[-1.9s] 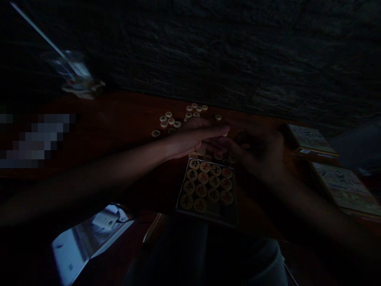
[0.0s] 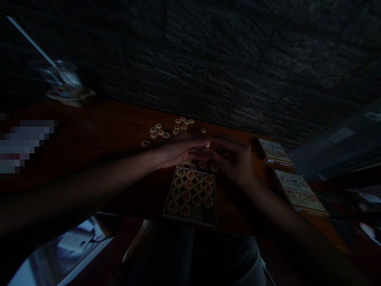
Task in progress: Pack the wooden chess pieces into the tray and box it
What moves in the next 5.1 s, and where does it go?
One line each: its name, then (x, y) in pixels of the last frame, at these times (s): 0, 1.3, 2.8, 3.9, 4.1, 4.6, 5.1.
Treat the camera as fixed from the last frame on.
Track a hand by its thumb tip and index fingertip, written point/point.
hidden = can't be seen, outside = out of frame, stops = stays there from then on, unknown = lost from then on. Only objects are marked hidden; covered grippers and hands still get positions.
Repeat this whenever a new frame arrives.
left hand: (211, 143)/(211, 146) (208, 143)/(209, 135) (211, 153)/(212, 142) (211, 147)/(211, 139) (210, 142)/(211, 136) (209, 143)/(214, 143) (206, 142)/(209, 144)
right hand: (206, 151)/(204, 138) (209, 147)/(205, 140) (204, 146)/(206, 147) (206, 144)/(205, 144) (207, 144)/(205, 140) (206, 151)/(205, 139) (208, 153)/(205, 144)

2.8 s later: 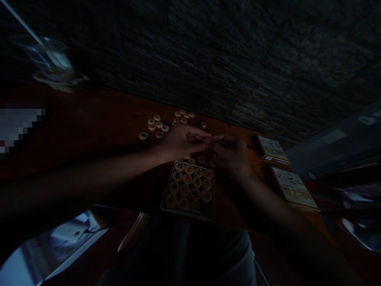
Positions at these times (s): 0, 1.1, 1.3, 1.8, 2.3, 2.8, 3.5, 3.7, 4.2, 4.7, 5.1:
round wooden chess piece with red character: (208, 141) (207, 138) (207, 136) (209, 140) (207, 140) (207, 151) hidden hidden hidden hidden hidden
left hand: (212, 147)/(214, 137) (212, 142)/(213, 134) (212, 136)/(213, 131) (210, 138)/(215, 138) (207, 136)/(210, 138) (203, 124)/(206, 131) (203, 127)/(206, 134) (203, 128)/(206, 134) (193, 115)/(198, 121) (184, 109)/(190, 111) (174, 77)/(182, 80)
right hand: (205, 140)/(207, 142) (207, 138)/(205, 139) (209, 139)/(206, 134) (206, 145)/(207, 133) (209, 147)/(206, 138) (209, 158)/(206, 151) (194, 208)/(181, 203) (192, 210)/(178, 202) (229, 145)/(226, 148) (211, 153)/(209, 153) (215, 169)/(211, 165)

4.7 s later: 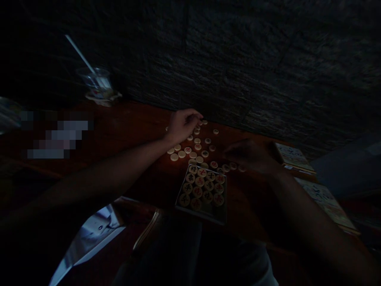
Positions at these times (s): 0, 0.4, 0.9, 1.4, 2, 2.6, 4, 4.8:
round wooden chess piece with dark character: (226, 168) (226, 168) (228, 145) (219, 144) (217, 143) (220, 146) (220, 141) (219, 146)
left hand: (198, 118)/(204, 120) (190, 92)/(197, 94) (209, 86)/(213, 92) (223, 146)/(221, 140) (221, 147)/(219, 140) (222, 151)/(225, 142) (223, 148)/(223, 138) (222, 151)/(225, 142)
right hand: (224, 159)/(221, 160) (228, 175)/(224, 171) (224, 146)/(221, 146) (218, 144)/(218, 141) (217, 144)/(216, 144) (219, 143)/(218, 147) (219, 144)/(218, 142) (219, 141)/(218, 147)

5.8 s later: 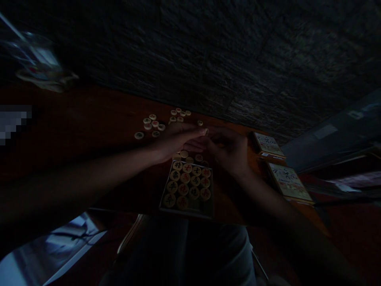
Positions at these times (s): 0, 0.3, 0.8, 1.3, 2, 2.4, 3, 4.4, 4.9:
left hand: (209, 130)/(208, 138) (209, 133)/(209, 141) (212, 130)/(208, 145) (211, 132)/(206, 144) (210, 135)/(206, 146) (210, 133)/(206, 145) (210, 136)/(206, 145) (209, 141)/(208, 129) (209, 134)/(209, 132)

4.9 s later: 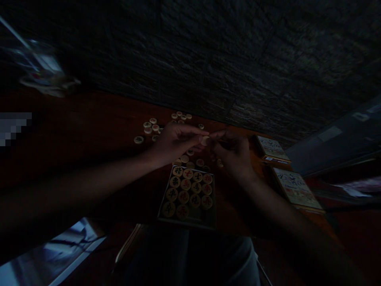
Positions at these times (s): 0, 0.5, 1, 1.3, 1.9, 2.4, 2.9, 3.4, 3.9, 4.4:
round wooden chess piece with dark character: (204, 141) (205, 142) (206, 137) (206, 141) (205, 138) (209, 141) (205, 133) (206, 140) (203, 144) (207, 185)
left hand: (210, 139)/(210, 136) (210, 149)/(210, 137) (209, 135)/(209, 133) (210, 149)/(213, 138) (210, 136)/(208, 133) (212, 141)/(207, 139) (206, 135)/(209, 125) (208, 140)/(207, 126) (206, 141)/(202, 128) (204, 131)/(204, 135)
right hand: (203, 140)/(208, 139) (204, 138)/(205, 142) (204, 145)/(206, 136) (203, 141)/(206, 144) (201, 144)/(203, 138) (206, 145)/(204, 141) (209, 142)/(207, 131) (205, 148)/(201, 133) (202, 151)/(200, 141) (218, 197)/(206, 184)

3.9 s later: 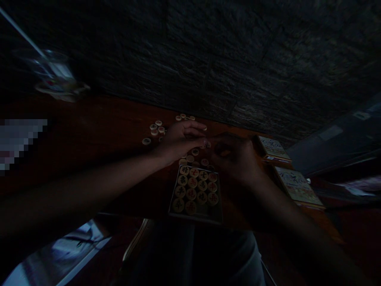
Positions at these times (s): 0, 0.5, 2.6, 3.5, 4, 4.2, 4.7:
round wooden chess piece with dark character: (208, 145) (214, 182) (202, 211) stops
round wooden chess piece with dark character: hidden hidden (178, 135) (178, 135) (178, 135) (178, 135) (194, 132)
left hand: (211, 141)/(207, 129) (209, 132)/(209, 135) (183, 115)/(188, 119) (176, 116)/(179, 116) (175, 127)/(175, 124) (180, 138)/(179, 135) (195, 138)/(195, 130)
right hand: (207, 151)/(205, 141) (223, 194)/(212, 181) (227, 120)/(223, 120) (217, 136)/(211, 137) (215, 137)/(210, 137) (215, 137)/(210, 138) (210, 134)/(205, 135)

